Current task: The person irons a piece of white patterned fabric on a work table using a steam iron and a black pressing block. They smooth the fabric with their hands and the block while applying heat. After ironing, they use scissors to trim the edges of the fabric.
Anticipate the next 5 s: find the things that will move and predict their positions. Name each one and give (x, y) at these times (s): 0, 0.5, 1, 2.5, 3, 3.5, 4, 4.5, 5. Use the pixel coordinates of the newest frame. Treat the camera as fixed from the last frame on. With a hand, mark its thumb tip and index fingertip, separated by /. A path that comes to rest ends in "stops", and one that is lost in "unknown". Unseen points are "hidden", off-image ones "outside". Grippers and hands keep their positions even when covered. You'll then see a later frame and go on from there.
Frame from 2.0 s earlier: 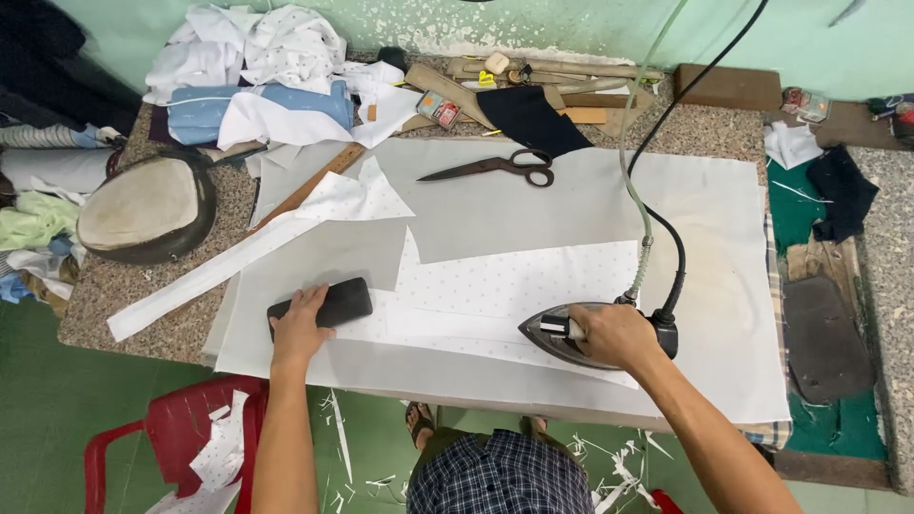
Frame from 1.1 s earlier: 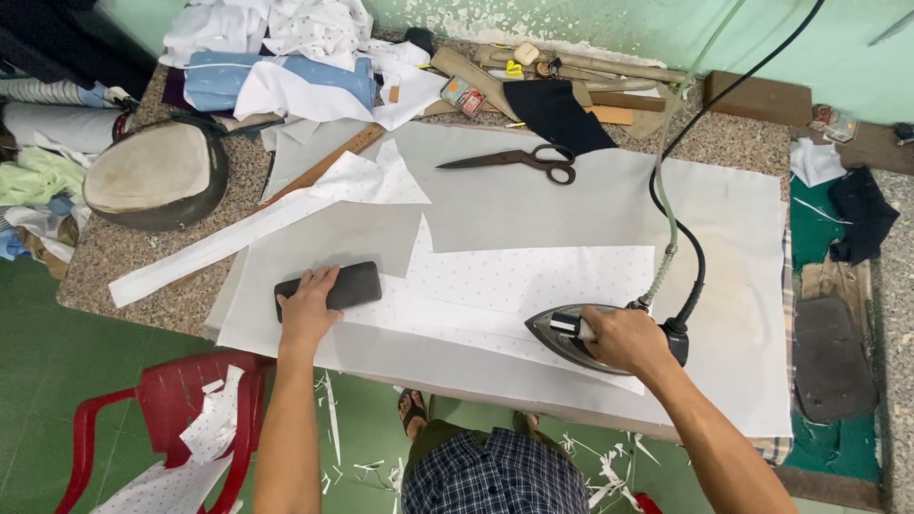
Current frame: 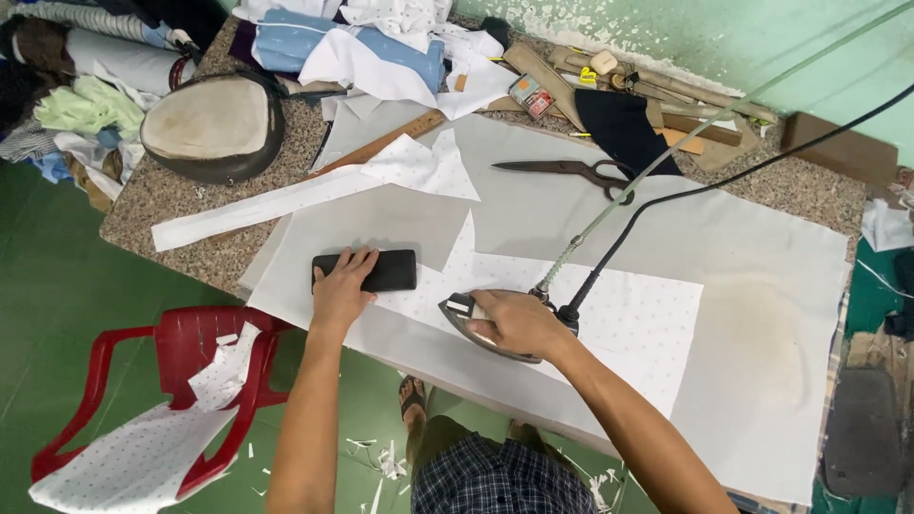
steam iron: (500, 326) (529, 336) (600, 357) (469, 305) (469, 297) (446, 292) (447, 302) (464, 306) (443, 301)
black pressing block: (366, 271) (363, 272) (363, 272) (530, 390) (579, 343) stops
left hand: (372, 295)/(378, 252) (466, 332)/(455, 305) (470, 333)/(463, 308) (559, 415)/(555, 368) (595, 367)/(613, 337) (602, 373)/(612, 335) (603, 382)/(609, 344) stops
right hand: (468, 327)/(475, 300) (495, 337)/(514, 324) (566, 359)/(582, 347) (437, 304)/(450, 283) (438, 297)/(459, 279) (414, 295)/(437, 274) (409, 296)/(431, 281) (427, 309)/(449, 284) (410, 303)/(431, 283)

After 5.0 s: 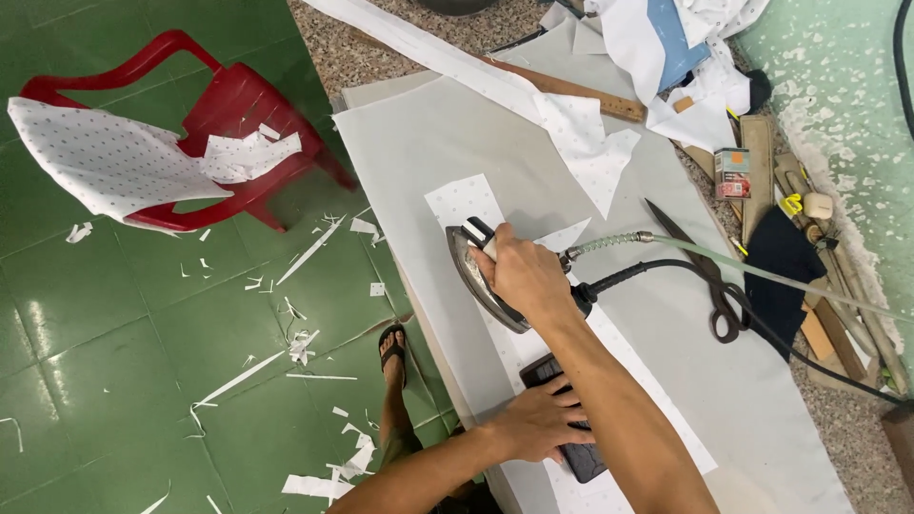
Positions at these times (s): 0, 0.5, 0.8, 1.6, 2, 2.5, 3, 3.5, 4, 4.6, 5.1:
steam iron: (503, 276) (496, 262) (497, 258) (490, 249) (487, 243) (486, 212) (611, 320) (561, 372) (598, 443) stops
black pressing block: (566, 417) (566, 418) (559, 403) (544, 378) (546, 376) (514, 336) (495, 240) (495, 247) (495, 252) (479, 249) (448, 193)
left hand: (558, 465)/(598, 440) (559, 462)/(597, 442) (555, 435)/(591, 426) (544, 419)/(582, 399) (526, 394)/(577, 396) (533, 370)/(550, 359) (493, 263)/(504, 243) (491, 262)/(501, 244) (490, 260)/(501, 243) (456, 273)/(491, 253) (424, 213)/(471, 194)
right hand: (475, 250)/(506, 250) (465, 236)/(499, 233) (462, 237)/(497, 235) (453, 228)/(487, 219) (452, 227)/(486, 219) (442, 203)/(473, 191) (581, 304)/(613, 291) (526, 354)/(549, 352) (566, 414)/(587, 418) (558, 420)/(587, 427) (561, 419)/(586, 425)

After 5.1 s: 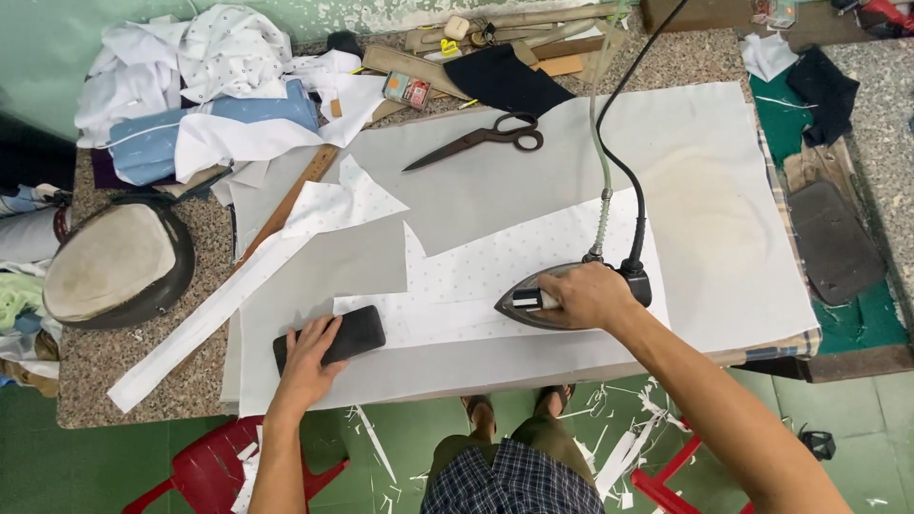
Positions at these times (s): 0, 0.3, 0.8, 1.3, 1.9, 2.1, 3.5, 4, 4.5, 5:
steam iron: (568, 296) (568, 296) (567, 296) (568, 294) (621, 280) (630, 279) (660, 288) stops
black pressing block: (331, 340) (384, 330) (407, 322) (380, 326) (455, 319) (456, 316) (555, 291) stops
left hand: (344, 361)/(343, 315) (394, 354)/(402, 314) (418, 344)/(424, 301) (393, 347)/(393, 301) (468, 340)/(464, 293) (470, 339)/(466, 291) (563, 322)/(569, 289) stops
right hand: (541, 315)/(554, 294) (540, 314)/(552, 294) (540, 315)/(551, 295) (544, 316)/(539, 292) (592, 300)/(601, 281) (602, 298)/(611, 281) (651, 250)/(667, 269) (637, 251)/(664, 269) stops

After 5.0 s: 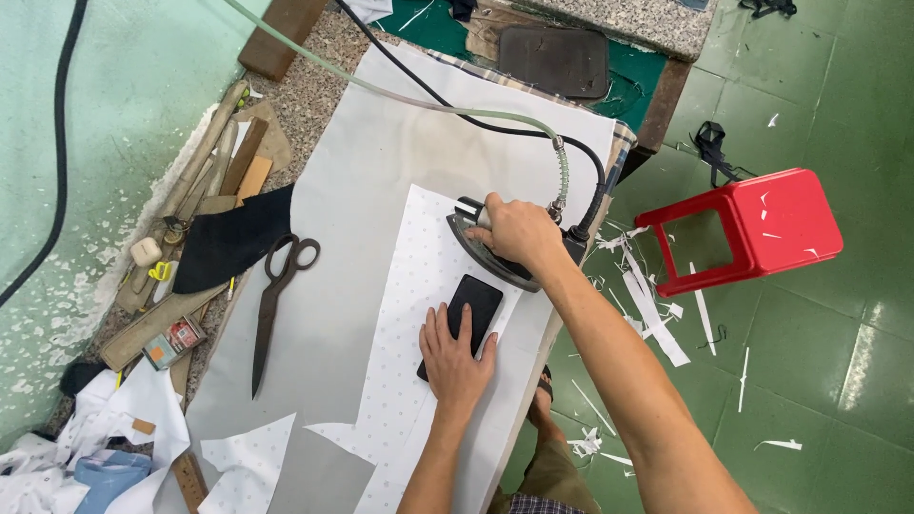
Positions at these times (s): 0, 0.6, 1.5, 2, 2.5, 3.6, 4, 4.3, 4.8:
steam iron: (508, 243) (509, 243) (510, 242) (532, 205) (531, 197) (543, 133) (541, 136) (544, 140) (494, 248)
black pressing block: (461, 326) (462, 326) (464, 324) (511, 312) (524, 294) (487, 252) (487, 251) (490, 265) (412, 460)
left hand: (494, 333)/(468, 307) (496, 334)/(468, 308) (494, 333)/(471, 304) (539, 302)/(509, 291) (548, 283)/(514, 282) (508, 239)/(474, 248) (509, 239)/(474, 247) (515, 258)/(482, 251) (432, 441)/(398, 445)
right hand: (468, 238)/(497, 219) (471, 238)/(497, 219) (472, 235)/(506, 222) (504, 233)/(513, 203) (509, 225)/(513, 193) (578, 135)/(562, 121) (589, 149)/(563, 123) (530, 134)/(516, 110) (499, 270)/(465, 258)

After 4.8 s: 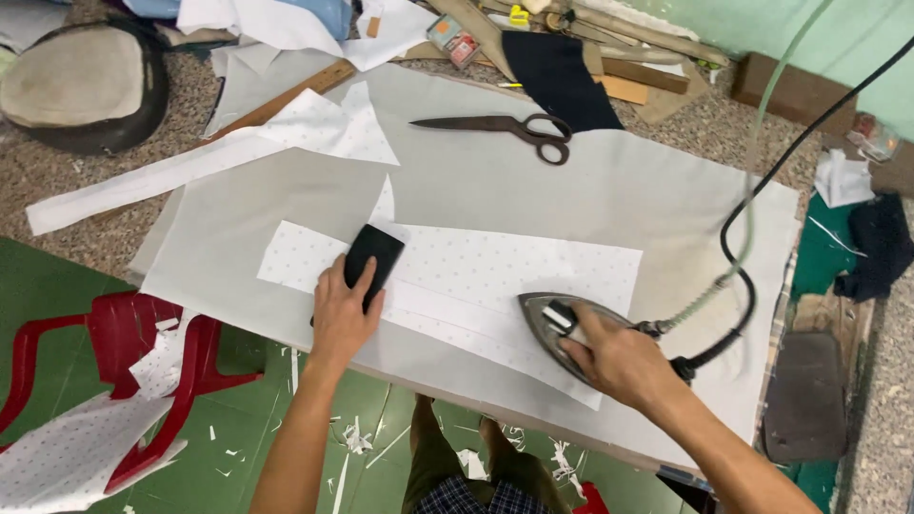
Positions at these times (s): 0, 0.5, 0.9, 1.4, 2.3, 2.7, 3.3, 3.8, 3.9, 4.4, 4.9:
steam iron: (588, 340) (468, 307) (506, 321) (531, 332) (456, 305) (467, 306) (666, 344) (693, 323) (695, 322) stops
black pressing block: (361, 273) (300, 260) (299, 257) (300, 259) (222, 241) (228, 247) (548, 347) (495, 224) (492, 216) (499, 208) (499, 208)
dark navy fabric piece: (558, 80) (558, 80) (558, 80) (558, 80) (558, 80) (558, 80) (558, 80) (558, 80) (558, 80) (550, 75) (553, 105)
left hand: (379, 291)/(375, 258) (351, 278)/(303, 239) (353, 278)/(301, 240) (351, 277)/(301, 238) (248, 252)/(223, 227) (254, 256)/(234, 228) (547, 371)/(578, 351) (507, 246)/(517, 214) (506, 239)/(515, 207) (507, 143)/(505, 112) (506, 144)/(500, 110)
right hand: (566, 347)/(571, 308) (412, 316)/(430, 287) (459, 328)/(480, 308) (485, 336)/(504, 316) (387, 306)/(408, 278) (403, 289)/(435, 282) (683, 310)/(706, 323) (716, 371)/(732, 325) (668, 340)/(706, 291) (530, 59)/(544, 34) (612, 58)/(611, 60)

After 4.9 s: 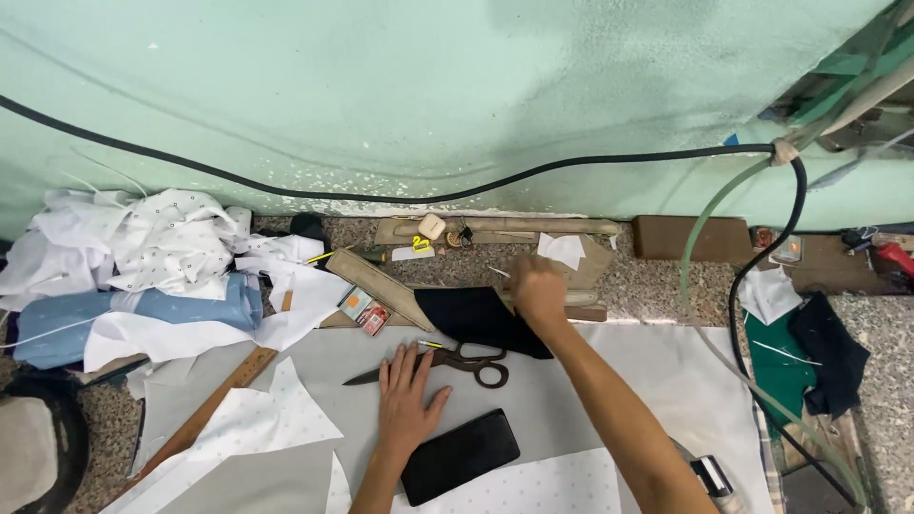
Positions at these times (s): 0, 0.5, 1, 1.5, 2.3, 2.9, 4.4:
small white fabric scrap: (561, 250) (561, 246) (567, 262) outside outside outside hidden
left hand: (448, 386)/(431, 351) (449, 391)/(432, 352) (455, 437)/(444, 401) outside outside outside outside
right hand: (520, 265)/(520, 265) (574, 260)/(570, 257) (569, 266)/(578, 284) outside outside outside (711, 511)/(737, 508)

